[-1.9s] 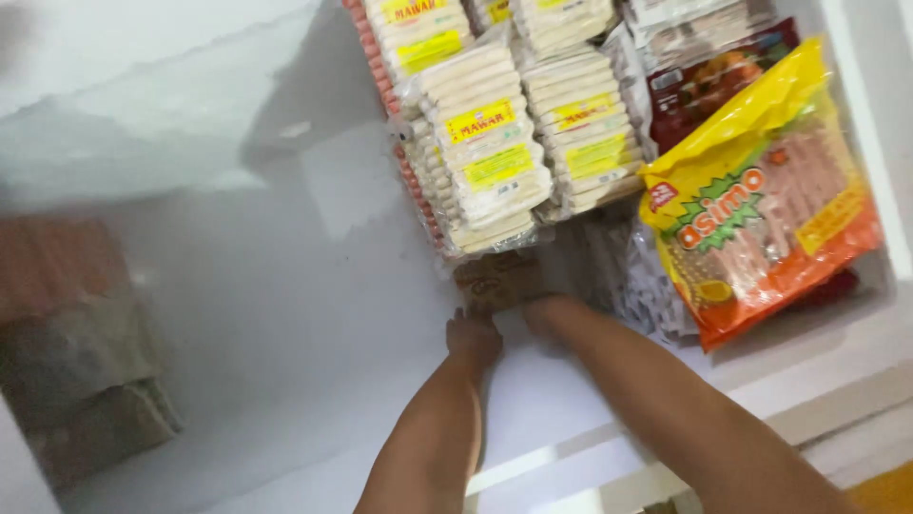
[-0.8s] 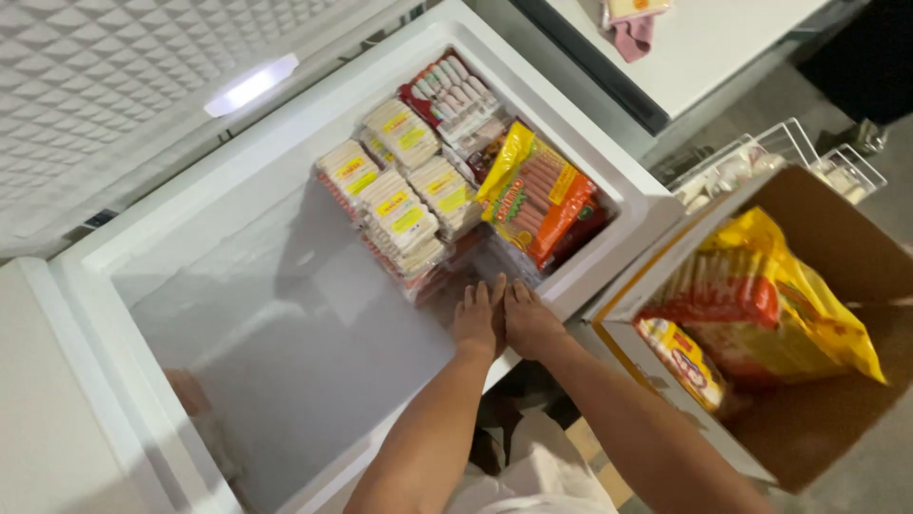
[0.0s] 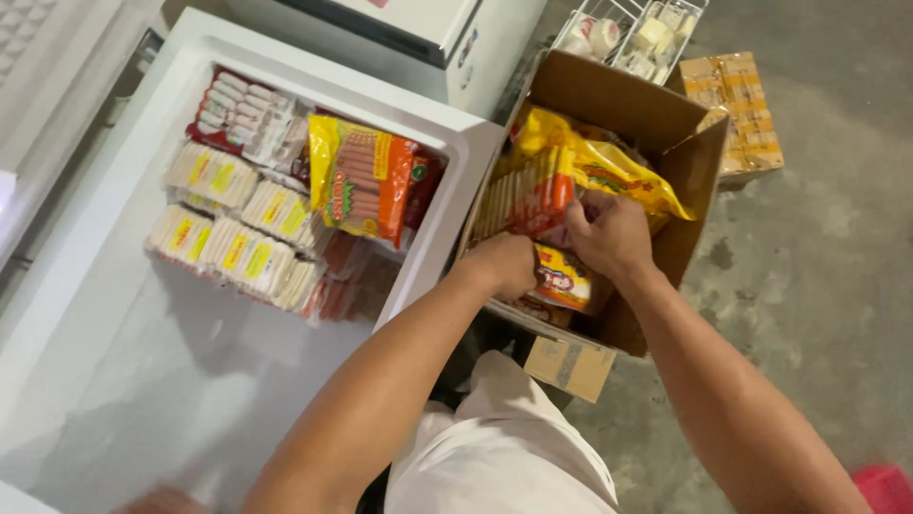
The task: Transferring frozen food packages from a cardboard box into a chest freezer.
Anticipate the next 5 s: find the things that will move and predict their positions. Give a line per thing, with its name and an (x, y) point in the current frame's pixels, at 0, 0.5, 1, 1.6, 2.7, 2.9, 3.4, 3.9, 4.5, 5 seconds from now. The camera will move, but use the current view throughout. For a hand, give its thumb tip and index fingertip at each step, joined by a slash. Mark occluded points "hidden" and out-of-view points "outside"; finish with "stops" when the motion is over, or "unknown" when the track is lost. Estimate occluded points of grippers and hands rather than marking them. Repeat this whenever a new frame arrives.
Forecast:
yellow and blue Bon-Bon sausage pack: (559, 278) (556, 290) (553, 299) (586, 276) (505, 178) (441, 161) (317, 219) (255, 342) (209, 387) (225, 352)
small pink cloth: hidden hidden hidden hidden (509, 148) (446, 174) (325, 228) hidden hidden hidden
left hand: (523, 282)/(517, 278) (527, 271)/(515, 268) (527, 272)/(531, 247) (551, 308)/(542, 271) (487, 144)/(530, 140) (416, 138)/(478, 135) (294, 196)/(362, 185) (205, 332)/(256, 296) (183, 384)/(222, 341) (196, 352)/(229, 317)
right hand: (572, 205)/(576, 216) (540, 291)/(543, 272) (549, 290)/(555, 262) (588, 223)/(579, 229) (504, 167)/(506, 115) (457, 220)/(443, 168) (340, 273)/(328, 215) (250, 287)/(258, 257) (219, 361)/(213, 335) (222, 299)/(216, 331)

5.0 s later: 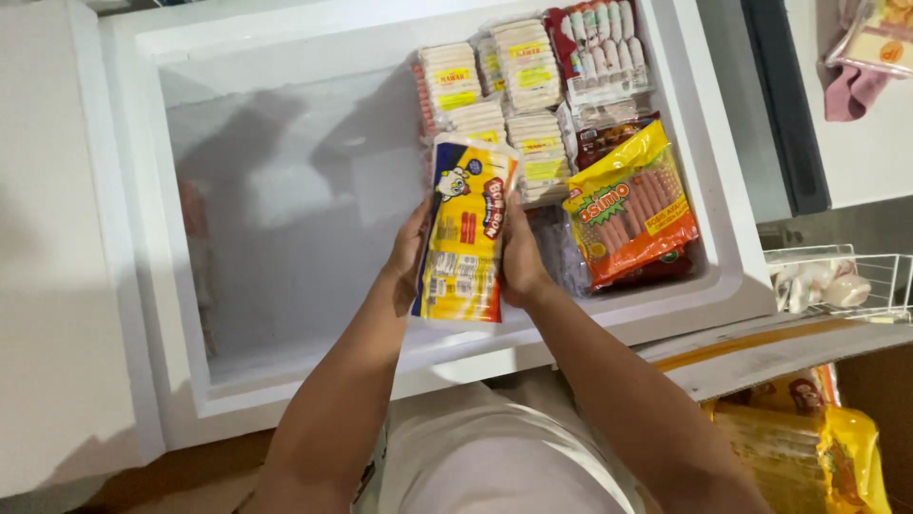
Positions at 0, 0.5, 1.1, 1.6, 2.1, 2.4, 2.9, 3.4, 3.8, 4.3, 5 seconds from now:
yellow and blue Bon-Bon sausage pack: (465, 231) (460, 231) (434, 218) (484, 263) (487, 243) (505, 250) (473, 262) (443, 251) (464, 263) (431, 270) (456, 260)
small pink cloth: hidden (498, 223) hidden hidden hidden hidden hidden hidden (393, 266) (379, 284) (415, 286)
left hand: (428, 194)/(472, 200) (430, 190)/(451, 197) (419, 188)/(461, 185) (488, 225)/(513, 237) (485, 218)/(509, 224) (493, 219)/(501, 191) (443, 206)/(487, 219) (381, 222)/(414, 212) (409, 229)/(422, 246) (413, 274)/(412, 274) (437, 273)/(427, 279)
right hand: (510, 194)/(460, 200) (461, 217)/(492, 217) (448, 232)/(447, 201) (508, 232)/(518, 215) (492, 224)/(506, 224) (535, 191)/(486, 197) (500, 196)/(450, 207) (447, 255)/(434, 227) (467, 255)/(456, 257) (438, 275)/(447, 238) (491, 287)/(477, 252)

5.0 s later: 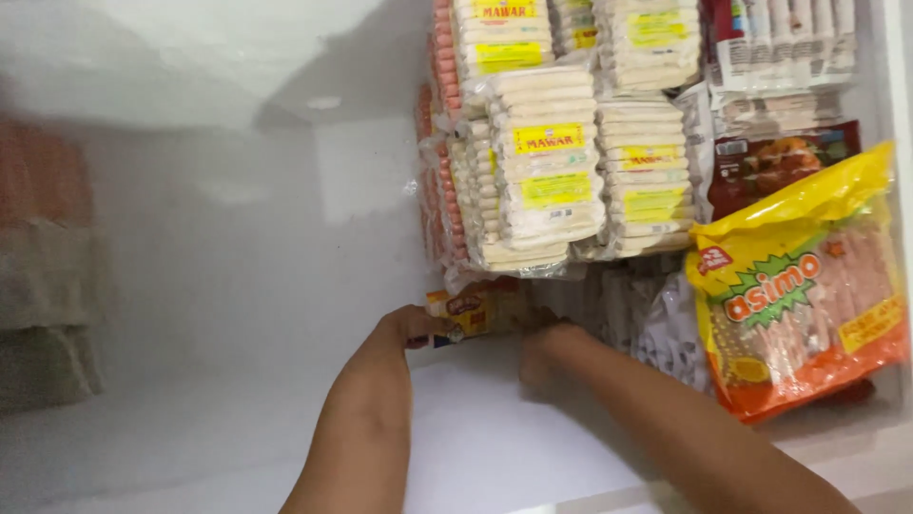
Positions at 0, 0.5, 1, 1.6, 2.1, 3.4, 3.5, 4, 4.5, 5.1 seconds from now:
yellow and blue Bon-Bon sausage pack: (478, 313) (487, 304) (490, 296) (494, 306) (491, 301) (529, 323) stops
left hand: (448, 321)/(434, 328) (454, 284)/(461, 280) (474, 316)/(478, 295) (466, 357)/(472, 339) (459, 358)/(464, 345) (532, 447)/(538, 416) (519, 441)/(530, 417) outside outside outside
right hand: (538, 377)/(514, 309) (535, 371)/(511, 316) (526, 353)/(515, 318) (524, 350)/(517, 316) (518, 354)/(514, 323) outside/(609, 459) outside/(617, 463) outside outside outside

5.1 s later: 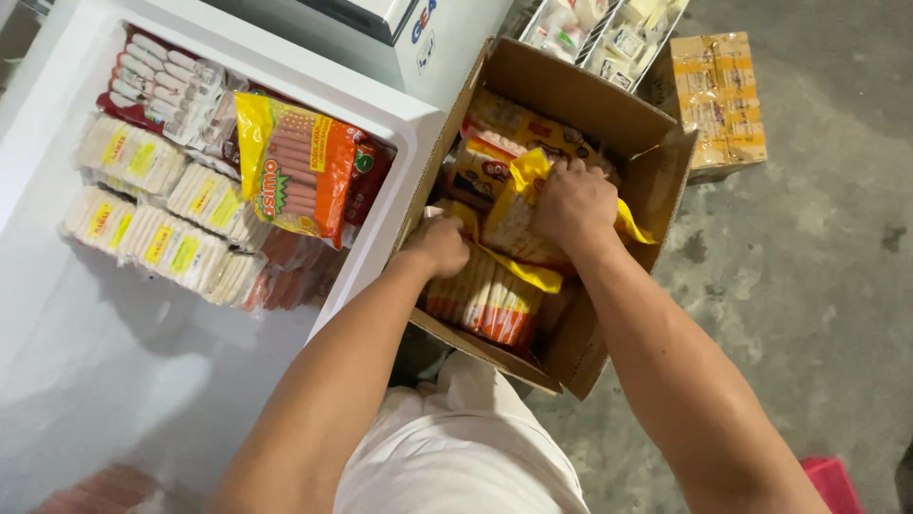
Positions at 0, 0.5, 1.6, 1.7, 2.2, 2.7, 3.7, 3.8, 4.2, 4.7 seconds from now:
yellow and blue Bon-Bon sausage pack: (481, 170) (516, 218) (524, 195) (500, 195) (209, 297) (170, 401) (153, 397) (139, 391) (172, 359) (173, 347)
yellow and orange Asimo sausage bag: (485, 290) (474, 320) (474, 320) (474, 320) hidden hidden hidden hidden hidden hidden
yellow and orange Asimo sausage bag: (549, 217) (503, 290) (503, 290) (503, 290) (503, 290) (503, 290) hidden hidden hidden hidden
small pink cloth: hidden hidden hidden (565, 145) (164, 236) (140, 310) hidden hidden hidden hidden
left hand: (461, 253)/(455, 239) (452, 167)/(475, 182) (512, 154)/(495, 94) (469, 131)/(446, 97) (164, 214)/(235, 193) (119, 377)/(160, 348) (138, 397)/(164, 365) (141, 382)/(156, 350) (165, 351)/(183, 324) (161, 337)/(199, 350)
right hand: (549, 203)/(559, 174) (497, 288)/(504, 287) (590, 132)/(538, 150) (550, 131)/(528, 162) (123, 247)/(144, 203) (116, 311)/(143, 287) (155, 312)/(158, 332) (125, 335)/(127, 356) (157, 325)/(171, 340) (163, 328)/(176, 332)

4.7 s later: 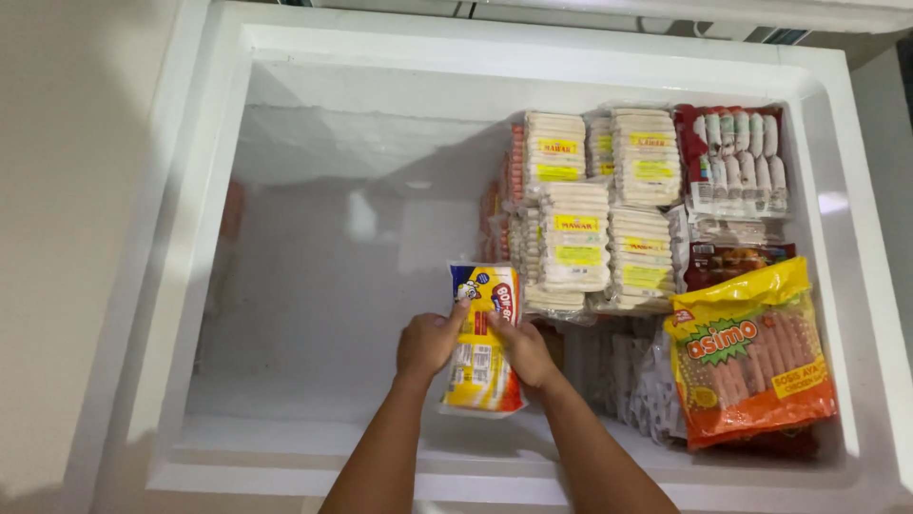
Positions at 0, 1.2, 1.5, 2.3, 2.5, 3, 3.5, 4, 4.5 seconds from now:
yellow and blue Bon-Bon sausage pack: (484, 338) (468, 347) (448, 361) (467, 377) (475, 393) (495, 395) (512, 387) (510, 391) (499, 395)
small pink cloth: hidden (418, 335) (410, 359) (393, 417) (410, 426) hidden hidden hidden hidden
left hand: (466, 304)/(448, 336) (408, 295)/(429, 331) (404, 299)/(422, 306) (419, 374)/(424, 376) (447, 396)/(435, 397) (472, 398)/(444, 368) (487, 396)/(473, 381) (495, 396)/(477, 381) (498, 378)/(470, 358)
right hand: (495, 315)/(479, 318) (488, 319)/(467, 325) (471, 364)/(453, 343) (500, 375)/(496, 360) (509, 390)/(519, 394) (520, 371)/(508, 369) (526, 381)/(514, 379) (554, 413)/(542, 413) (558, 437)/(549, 439)

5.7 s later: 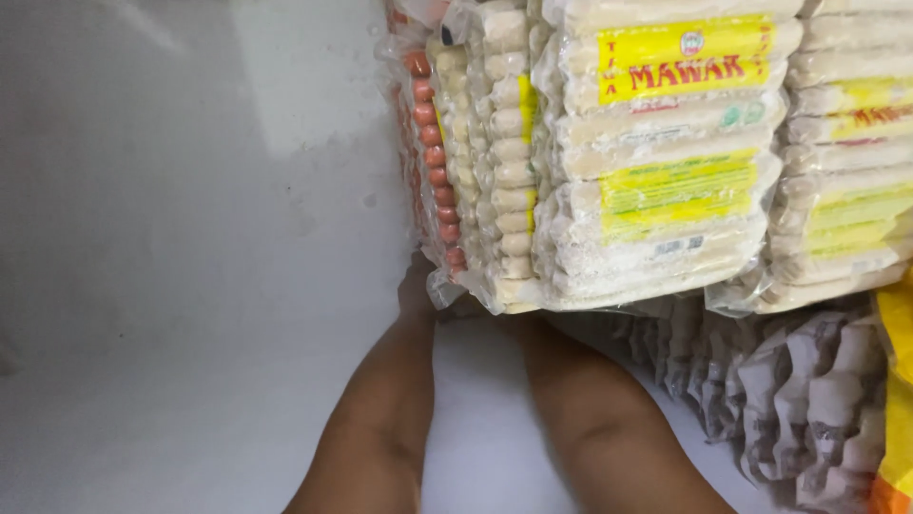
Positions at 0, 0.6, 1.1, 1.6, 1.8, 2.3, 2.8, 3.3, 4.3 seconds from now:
yellow and blue Bon-Bon sausage pack: hidden (477, 269) (535, 273) (535, 273) (535, 273) (535, 273) hidden hidden hidden
left hand: (455, 270)/(425, 257) (442, 284)/(437, 284) (497, 369)/(495, 338) outside/(558, 488) outside unknown
right hand: (566, 365)/(562, 366) (494, 343)/(498, 344) (529, 399)/(538, 392) outside/(791, 512) outside unknown

